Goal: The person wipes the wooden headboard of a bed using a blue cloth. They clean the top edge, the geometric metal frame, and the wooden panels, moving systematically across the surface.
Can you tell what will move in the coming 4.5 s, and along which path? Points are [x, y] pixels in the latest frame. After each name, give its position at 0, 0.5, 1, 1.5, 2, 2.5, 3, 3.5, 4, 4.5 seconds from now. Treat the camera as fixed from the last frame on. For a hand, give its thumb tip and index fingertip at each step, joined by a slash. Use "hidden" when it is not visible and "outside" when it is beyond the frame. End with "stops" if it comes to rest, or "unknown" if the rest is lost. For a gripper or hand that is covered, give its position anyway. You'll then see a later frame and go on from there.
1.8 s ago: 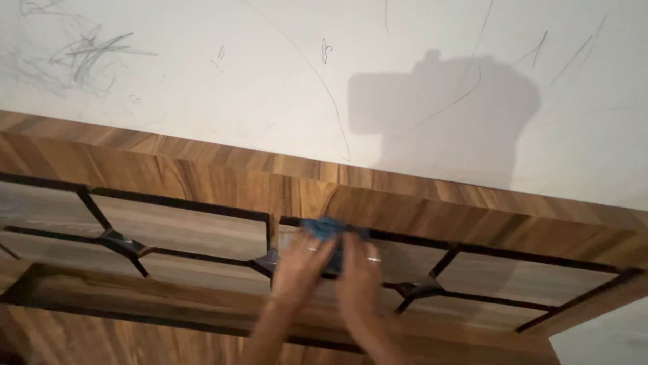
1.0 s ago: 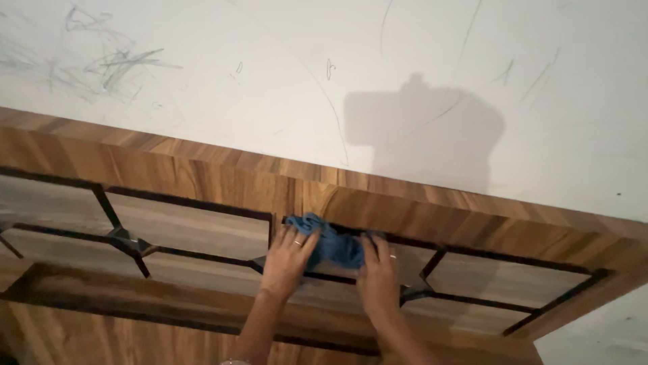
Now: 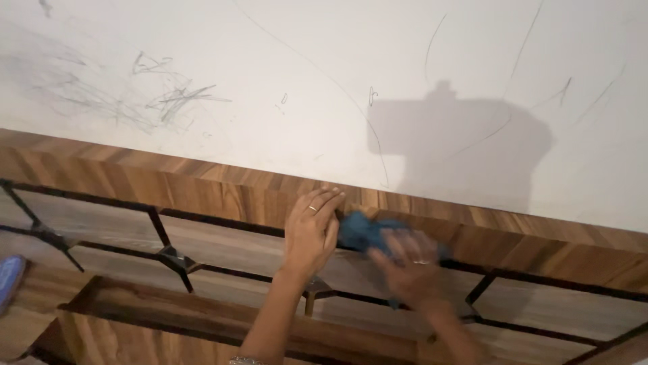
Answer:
blue cloth: [385, 241] [386, 236] [405, 243] [400, 246] [405, 252] [429, 233] [354, 211] [323, 202] [297, 195] [275, 195]
left hand: [330, 215]/[340, 197] [331, 206]/[342, 195] [327, 204]/[338, 193] [332, 207]/[345, 198] [332, 211]/[342, 202] [326, 208]/[339, 198] [234, 198]/[243, 172] [245, 199]/[251, 182] [244, 193]/[248, 176] [239, 195]/[243, 178]
right hand: [378, 262]/[378, 253] [379, 251]/[378, 245] [389, 253]/[401, 251] [388, 259]/[387, 248] [389, 256]/[394, 252] [409, 233]/[419, 226] [342, 197]/[356, 184] [307, 195]/[321, 185] [282, 199]/[294, 179] [263, 196]/[270, 175]

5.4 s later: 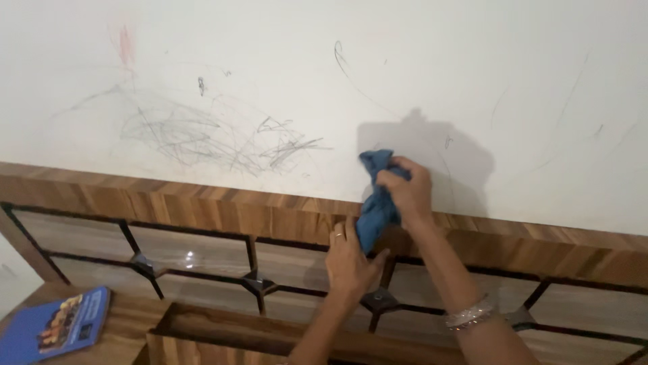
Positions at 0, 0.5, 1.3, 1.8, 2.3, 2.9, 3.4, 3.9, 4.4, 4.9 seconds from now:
blue cloth: [379, 198] [386, 200] [351, 209] [348, 212] [336, 209] [305, 205] [305, 207] [320, 230] [323, 240] [347, 223]
left hand: [385, 248]/[353, 215] [376, 186]/[375, 182] [289, 222]/[295, 203] [288, 213]/[291, 214] [287, 211]/[290, 212] [285, 210]/[291, 205] [282, 214]/[292, 205] [284, 217]/[299, 207] [280, 214]/[292, 204] [274, 214]/[285, 203]
right hand: [380, 179]/[378, 171] [383, 209]/[384, 188] [336, 218]/[347, 200] [333, 219]/[346, 206] [326, 217]/[337, 203] [302, 218]/[308, 201] [297, 220]/[299, 199] [309, 251]/[304, 236] [321, 256]/[313, 244] [331, 246]/[331, 230]

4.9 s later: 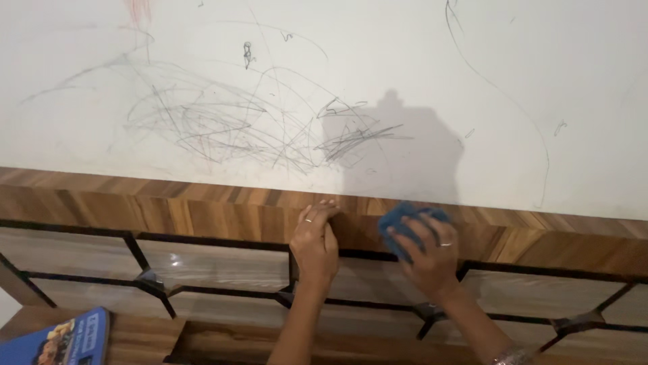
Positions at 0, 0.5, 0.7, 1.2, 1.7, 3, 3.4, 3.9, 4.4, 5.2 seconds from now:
blue cloth: [407, 227] [426, 247] [447, 240] [448, 251] [438, 247] [352, 236] [345, 238] [350, 208] [342, 217] [312, 224]
left hand: [323, 221]/[336, 207] [334, 221]/[346, 205] [335, 224]/[348, 209] [334, 226]/[347, 211] [334, 226]/[348, 210] [303, 212]/[316, 196] [302, 216]/[317, 200] [291, 216]/[306, 204] [242, 204]/[249, 197] [247, 214]/[255, 201]
right hand: [386, 254]/[389, 236] [409, 266]/[413, 248] [424, 269]/[431, 248] [440, 269]/[437, 253] [427, 268]/[423, 249] [346, 250]/[340, 235] [333, 258]/[328, 249] [345, 229]/[348, 208] [324, 201]/[333, 190] [291, 214]/[294, 203]

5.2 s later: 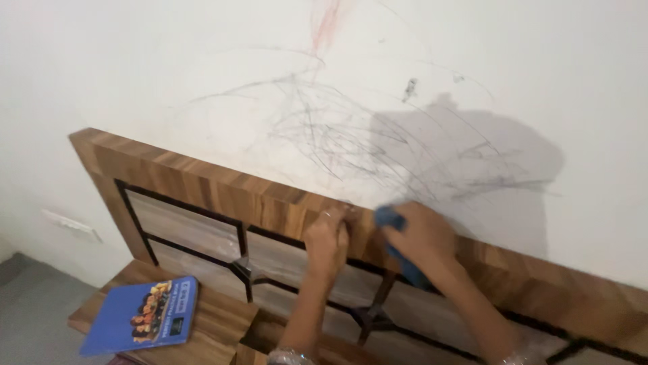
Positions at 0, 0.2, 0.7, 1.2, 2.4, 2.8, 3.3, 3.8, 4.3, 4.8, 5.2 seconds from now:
blue cloth: [397, 238] [367, 218] [318, 194] [320, 193] [210, 158] [192, 162] [148, 149] [138, 150] [118, 149] [108, 144] [117, 146]
left hand: [338, 215]/[346, 205] [337, 212]/[346, 201] [290, 189]/[296, 177] [272, 185]/[283, 176] [182, 153]/[172, 138] [149, 153]/[136, 134] [130, 159]/[122, 132] [139, 162]/[119, 135] [127, 163]/[84, 126] [120, 148]/[75, 128] [143, 158]/[80, 132]
right hand: [379, 224]/[382, 213] [363, 213]/[367, 199] [311, 192]/[319, 183] [314, 187]/[324, 177] [206, 156]/[213, 148] [183, 157]/[190, 149] [141, 145]/[144, 137] [129, 144]/[134, 140] [109, 140]/[113, 138] [96, 132]/[101, 130] [100, 133]/[106, 129]

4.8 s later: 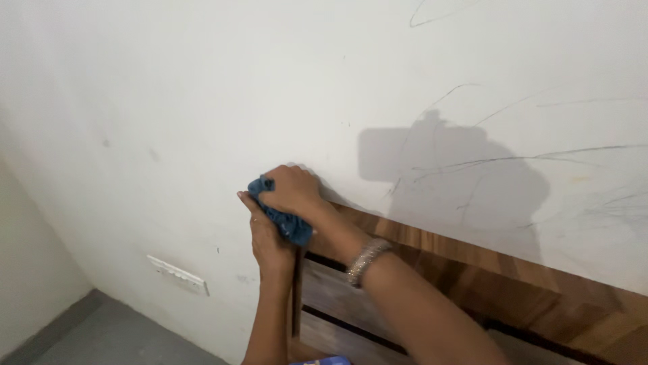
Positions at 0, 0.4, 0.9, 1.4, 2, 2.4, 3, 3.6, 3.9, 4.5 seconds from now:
blue cloth: [278, 210] [287, 212] [308, 214] [367, 229] [597, 356] outside outside outside outside [601, 351]
left hand: [295, 217]/[246, 192] [313, 227]/[251, 197] [305, 223]/[249, 194] [312, 211]/[318, 217] [536, 338]/[539, 281] outside outside outside outside outside/[562, 334]
right hand: [269, 196]/[269, 191] [272, 197]/[273, 190] [298, 203]/[293, 185] [362, 229]/[355, 211] [580, 364]/[591, 338] outside outside outside outside [578, 363]/[573, 344]

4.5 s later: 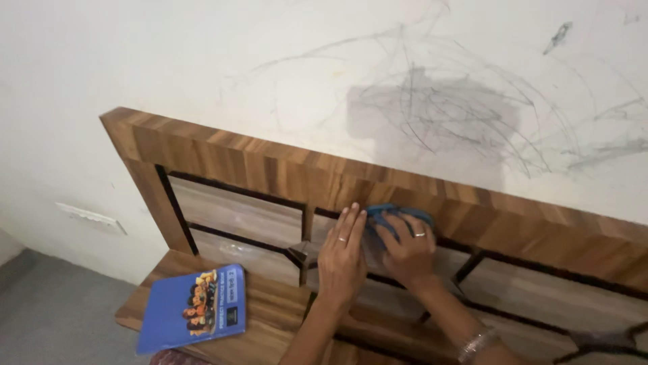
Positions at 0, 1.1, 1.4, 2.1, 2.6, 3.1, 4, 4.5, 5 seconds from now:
blue cloth: [395, 223] [316, 199] [302, 192] [249, 169] [225, 180] [193, 150] [185, 169] [152, 146] [153, 180]
left hand: [352, 234]/[360, 210] [272, 232]/[275, 204] [255, 236]/[257, 205] [208, 240]/[203, 207] [211, 231]/[193, 192] [213, 225]/[206, 191] [231, 229]/[231, 215] stops
right hand: [384, 234]/[378, 220] [312, 216]/[298, 197] [292, 204]/[282, 189] [242, 189]/[233, 174] [214, 199]/[203, 184] [183, 173]/[174, 159] [171, 181]/[158, 173] [145, 165]/[139, 161] [142, 199]/[131, 190]

